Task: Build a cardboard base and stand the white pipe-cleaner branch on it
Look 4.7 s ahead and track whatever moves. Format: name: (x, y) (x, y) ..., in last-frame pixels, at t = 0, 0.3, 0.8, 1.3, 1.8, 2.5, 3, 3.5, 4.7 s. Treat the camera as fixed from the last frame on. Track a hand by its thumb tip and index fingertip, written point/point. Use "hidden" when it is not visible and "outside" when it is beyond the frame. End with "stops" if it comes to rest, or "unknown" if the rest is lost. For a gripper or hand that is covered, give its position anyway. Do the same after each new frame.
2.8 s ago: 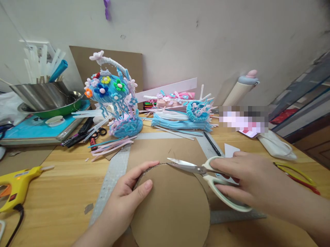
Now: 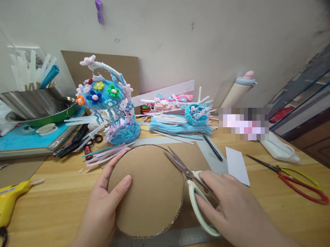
round cardboard disc: (146, 191) (147, 192) (146, 193) (148, 194) (149, 197) (153, 198) (152, 199) (152, 199) (160, 209)
scissors with pale green-white handles: (192, 176) (190, 175) (190, 175) (191, 176) (194, 179) (200, 172) (195, 177) (194, 177) (198, 171)
left hand: (135, 171)/(121, 153) (134, 172)/(122, 155) (134, 174)/(121, 157) (133, 172)/(122, 157) (137, 173)/(128, 158) (141, 173)/(131, 157) (140, 175)/(130, 157) (140, 175)/(130, 157) (145, 180)/(140, 162)
right hand: (198, 191)/(205, 196) (197, 192)/(205, 196) (198, 191)/(204, 195) (197, 191)/(206, 197) (199, 192)/(208, 198) (201, 189)/(212, 189) (200, 193)/(210, 196) (200, 192)/(208, 194) (198, 188)/(203, 187)

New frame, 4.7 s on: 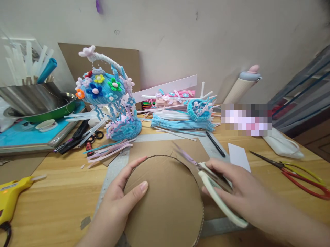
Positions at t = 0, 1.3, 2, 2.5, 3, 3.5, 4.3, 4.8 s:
round cardboard disc: (163, 204) (163, 168) (163, 190) (161, 174) (161, 198) (165, 205) (162, 205) (163, 209)
scissors with pale green-white handles: (201, 167) (215, 139) (201, 147) (200, 152) (203, 168) (201, 166) (202, 169) (205, 172)
left hand: (148, 176)/(142, 158) (138, 194)/(159, 175) (150, 172)/(145, 161) (153, 182)/(151, 164) (150, 181)/(149, 167) (151, 187)/(150, 168) (151, 191)/(148, 170) (145, 193)/(146, 171)
right hand: (202, 184)/(207, 183) (207, 145)/(206, 148) (196, 156)/(193, 157) (191, 172)/(193, 165) (206, 186)/(215, 182) (210, 183)/(217, 181) (212, 186)/(218, 183) (219, 188)/(223, 189)

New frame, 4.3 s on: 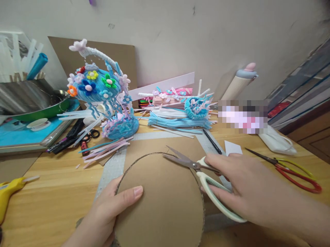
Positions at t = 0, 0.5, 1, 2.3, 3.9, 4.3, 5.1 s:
round cardboard disc: (159, 204) (160, 207) (160, 207) (159, 213) (162, 218) stops
scissors with pale green-white handles: (199, 167) (201, 170) (201, 169) (207, 177) (204, 184) (198, 181) (204, 184)
left hand: (147, 190)/(145, 168) (141, 192)/(142, 170) (142, 193)/(143, 168) (140, 195)/(149, 170) (144, 200)/(151, 174) (142, 205)/(150, 172) (142, 211)/(152, 180)
right hand: (209, 183)/(214, 180) (215, 185)/(220, 186) (214, 184)/(219, 183) (222, 191)/(231, 193) (215, 196)/(225, 198) (210, 195)/(218, 193) (215, 196)/(222, 200)

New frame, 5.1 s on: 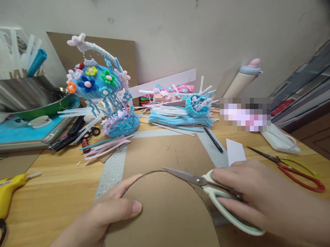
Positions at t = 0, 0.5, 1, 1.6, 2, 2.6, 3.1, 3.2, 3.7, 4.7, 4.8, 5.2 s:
round cardboard disc: (161, 218) (155, 207) (154, 215) (153, 217) (151, 219) (154, 205) (154, 208) (155, 211) (154, 211) (151, 216) (149, 216) (147, 216)
scissors with pale green-white handles: (205, 182) (202, 170) (197, 177) (198, 181) (201, 185) (201, 180) (201, 176) (199, 175) (200, 177) (202, 183) (203, 184) (202, 188)
left hand: (141, 208)/(152, 177) (148, 174)/(144, 160) (147, 176)/(147, 164) (146, 177)/(149, 164) (142, 180)/(148, 166) (141, 173)/(141, 155) (142, 178)/(144, 158) (143, 179)/(146, 160) (141, 180)/(146, 161) (142, 182)/(148, 165) stops
right hand: (216, 194)/(222, 198) (212, 186)/(217, 183) (209, 192)/(217, 192) (211, 196)/(219, 197) (214, 197)/(221, 201) unknown

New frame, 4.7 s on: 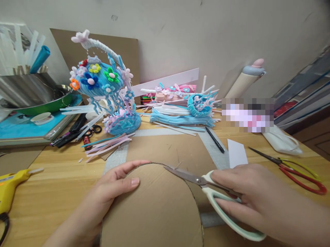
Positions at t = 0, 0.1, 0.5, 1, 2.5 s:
right hand: (216, 195)/(226, 201) (216, 196)/(227, 203) (213, 198)/(223, 208) (217, 195)/(223, 195) unknown

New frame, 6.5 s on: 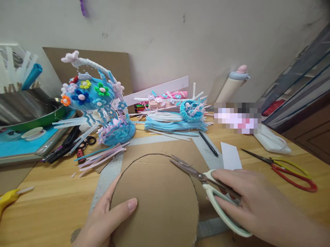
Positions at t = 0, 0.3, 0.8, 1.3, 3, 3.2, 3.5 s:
left hand: (143, 193)/(128, 172) (142, 194)/(123, 173) (138, 195)/(122, 175) (142, 195)/(129, 172) unknown
right hand: (215, 193)/(221, 195) (213, 195)/(226, 201) (214, 195)/(227, 202) (214, 188)/(224, 192) (214, 196)/(224, 200) (216, 195)/(224, 197) (213, 190)/(222, 191)

